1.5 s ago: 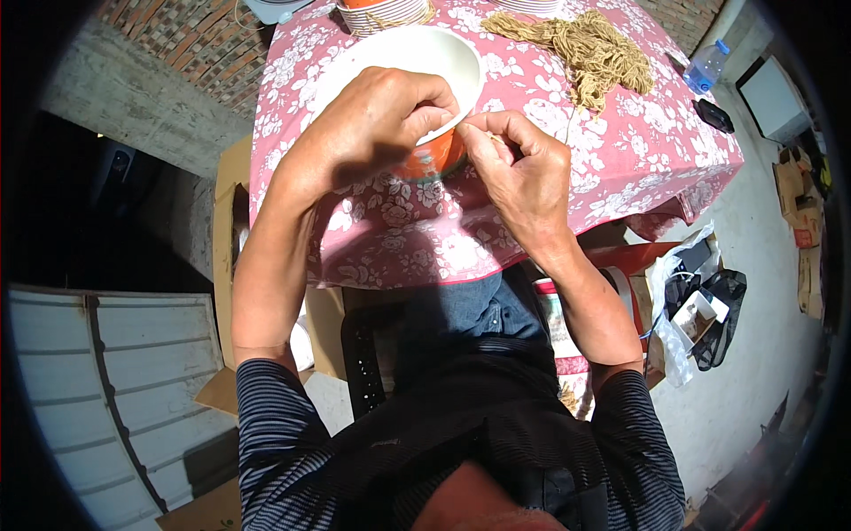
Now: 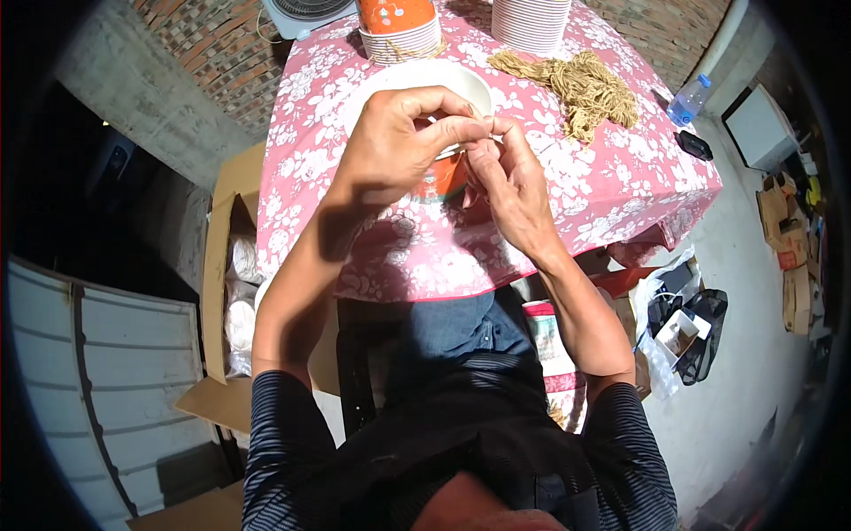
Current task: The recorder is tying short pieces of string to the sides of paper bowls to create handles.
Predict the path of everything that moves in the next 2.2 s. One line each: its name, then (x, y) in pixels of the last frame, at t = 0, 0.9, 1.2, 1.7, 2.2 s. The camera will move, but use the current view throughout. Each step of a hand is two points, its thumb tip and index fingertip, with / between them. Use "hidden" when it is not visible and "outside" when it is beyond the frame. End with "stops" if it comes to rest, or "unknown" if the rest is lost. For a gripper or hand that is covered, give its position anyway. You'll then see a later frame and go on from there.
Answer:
short piece of tan string: (476, 125) (483, 146) (484, 149) (481, 158) (492, 165)
left hand: (477, 128)/(480, 126) (478, 135)/(471, 141) (476, 140)/(476, 131) (482, 175)/(498, 147) (484, 162)/(488, 153)
right hand: (475, 150)/(471, 137) (486, 161)/(495, 152) (482, 160)/(490, 164) (494, 166)/(482, 181) (499, 172)/(484, 185)

